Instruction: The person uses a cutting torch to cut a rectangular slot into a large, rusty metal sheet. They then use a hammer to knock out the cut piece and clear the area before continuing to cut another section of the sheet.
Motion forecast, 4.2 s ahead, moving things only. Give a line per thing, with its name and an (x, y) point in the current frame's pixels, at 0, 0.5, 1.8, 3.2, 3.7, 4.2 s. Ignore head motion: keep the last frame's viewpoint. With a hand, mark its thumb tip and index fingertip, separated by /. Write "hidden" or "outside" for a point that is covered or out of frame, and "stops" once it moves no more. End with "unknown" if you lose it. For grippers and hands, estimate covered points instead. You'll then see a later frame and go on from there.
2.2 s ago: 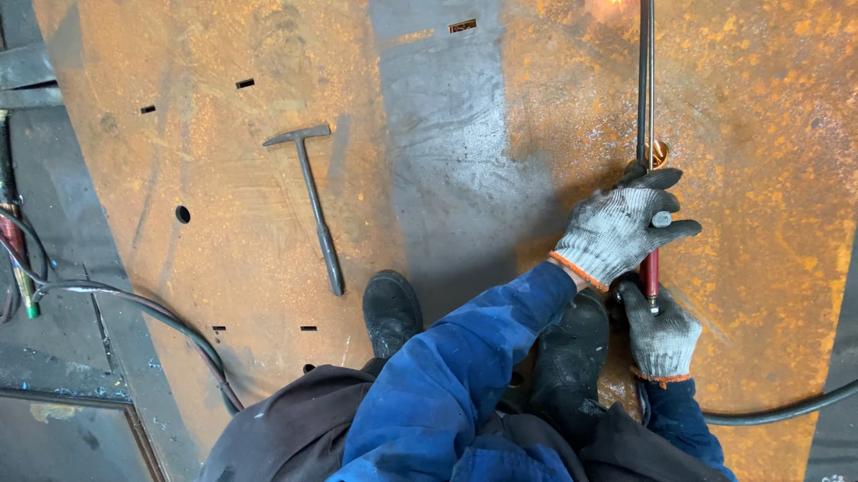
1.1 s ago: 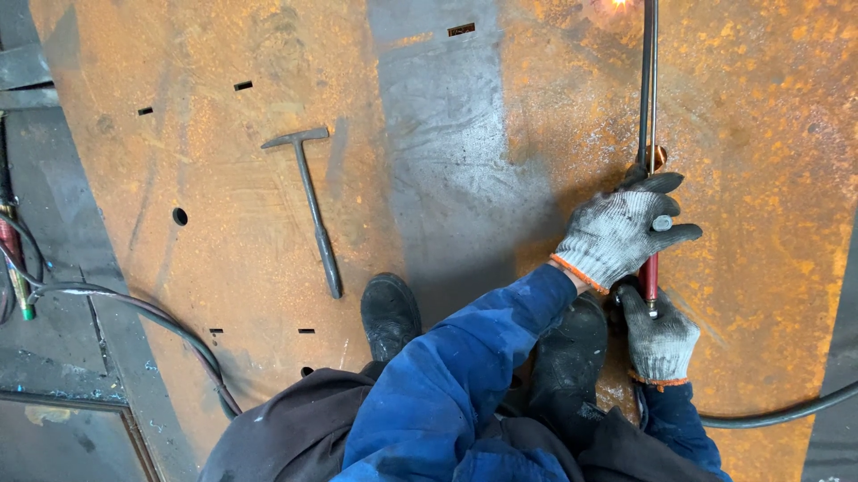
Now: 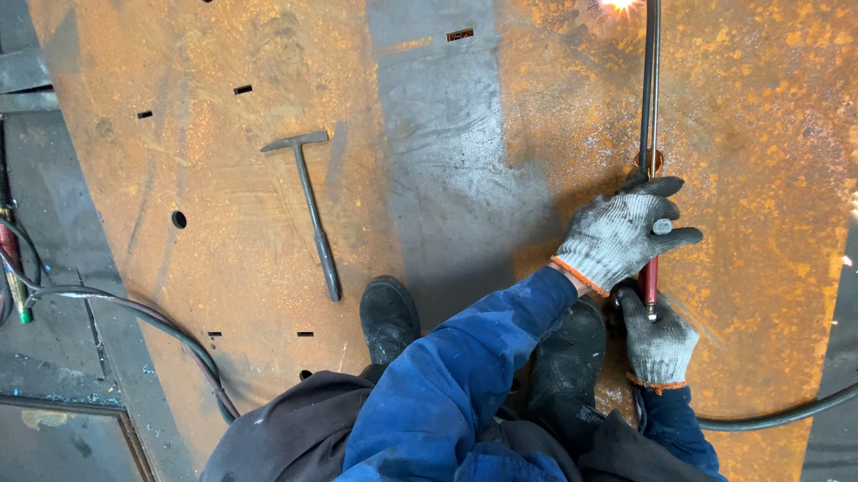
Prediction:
left hand: (694, 242)/(670, 227) (697, 241)/(673, 218) (698, 239)/(673, 184) (691, 237)/(663, 226) (691, 237)/(666, 218) (681, 233)/(660, 225)

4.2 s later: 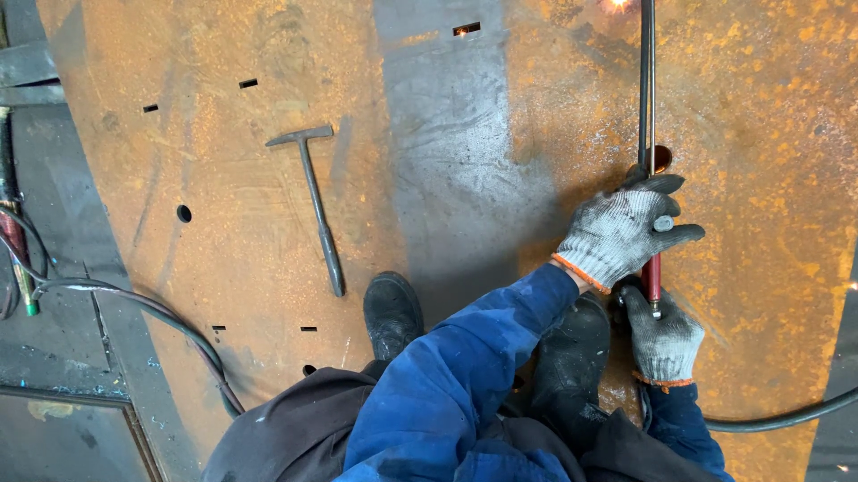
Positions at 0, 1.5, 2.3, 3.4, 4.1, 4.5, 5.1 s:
cutting torch with red handle: (650, 205) (656, 207) (722, 225) (853, 178) outside outside outside
metal chipping hammer: (316, 199) (316, 199) (316, 199) (306, 215) (388, 157) (602, 57) outside
left hand: (686, 234)/(666, 225) (699, 242)/(681, 225) (356, 260)/(323, 271) (339, 276)/(331, 292) (391, 231)/(398, 237) (532, 124)/(553, 167) (534, 51)/(508, 61)
right hand: (629, 293)/(643, 287) (632, 296)/(639, 295) (696, 325)/(669, 312) (770, 271)/(748, 274) (822, 295)/(786, 290) (823, 302)/(789, 292) (819, 294)/(788, 285)

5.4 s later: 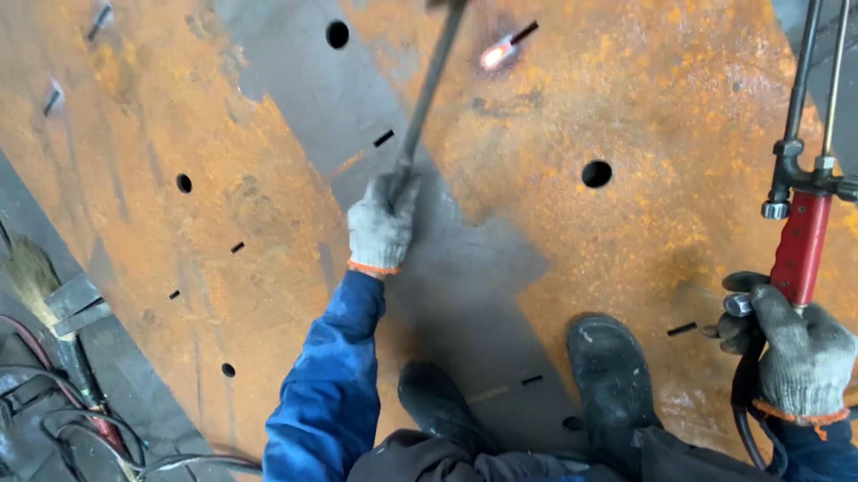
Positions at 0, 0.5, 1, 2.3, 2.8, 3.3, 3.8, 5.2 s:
cutting torch with red handle: (811, 182) (827, 187) (746, 214) (627, 274) (573, 327) (524, 375) (479, 419) (470, 320)
metal chipping hammer: (430, 83) (453, 118) (330, 213) (278, 409) stops
left hand: (414, 183)/(398, 181) (418, 195)/(397, 192) (346, 295)/(339, 303) outside (335, 397)/(346, 391) outside/(432, 432) outside/(310, 445) (478, 363)/(472, 322)
right hand: (765, 288)/(740, 283) (776, 303)/(745, 295) (770, 302)/(739, 292) (697, 327)/(660, 323) unknown

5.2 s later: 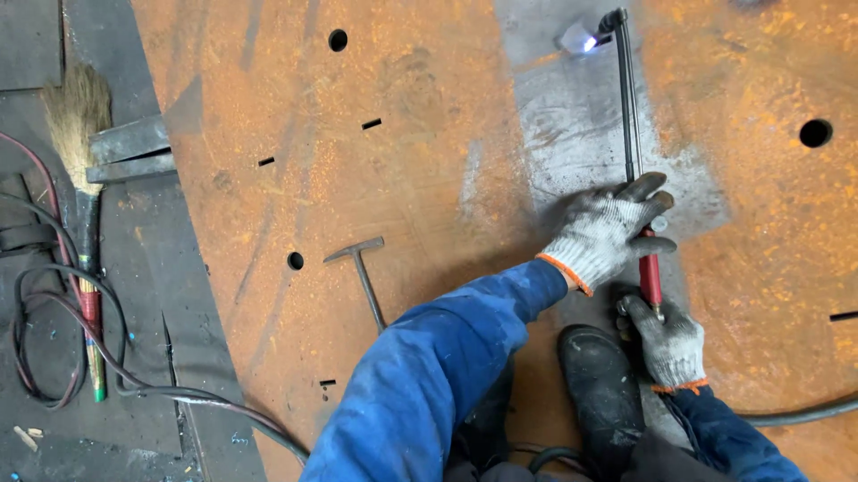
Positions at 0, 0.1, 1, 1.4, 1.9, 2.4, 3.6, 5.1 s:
cutting torch with red handle: (641, 214) (642, 213) (629, 214) (627, 214) (625, 215) (622, 216) (622, 218) (608, 226)
left hand: (663, 243)/(665, 204) (663, 239)/(661, 206) (655, 235)/(657, 205) (652, 235)/(655, 211) (650, 238)/(652, 216) (649, 239)/(649, 216) (649, 244)/(650, 220) (630, 247)/(633, 223)
right hand: (630, 303)/(632, 310) (630, 302)/(631, 307) (619, 302)/(623, 308) (615, 302)/(619, 311) (614, 305)/(622, 310) (612, 304)/(617, 312) (610, 308)/(615, 309) (601, 309)/(608, 310)

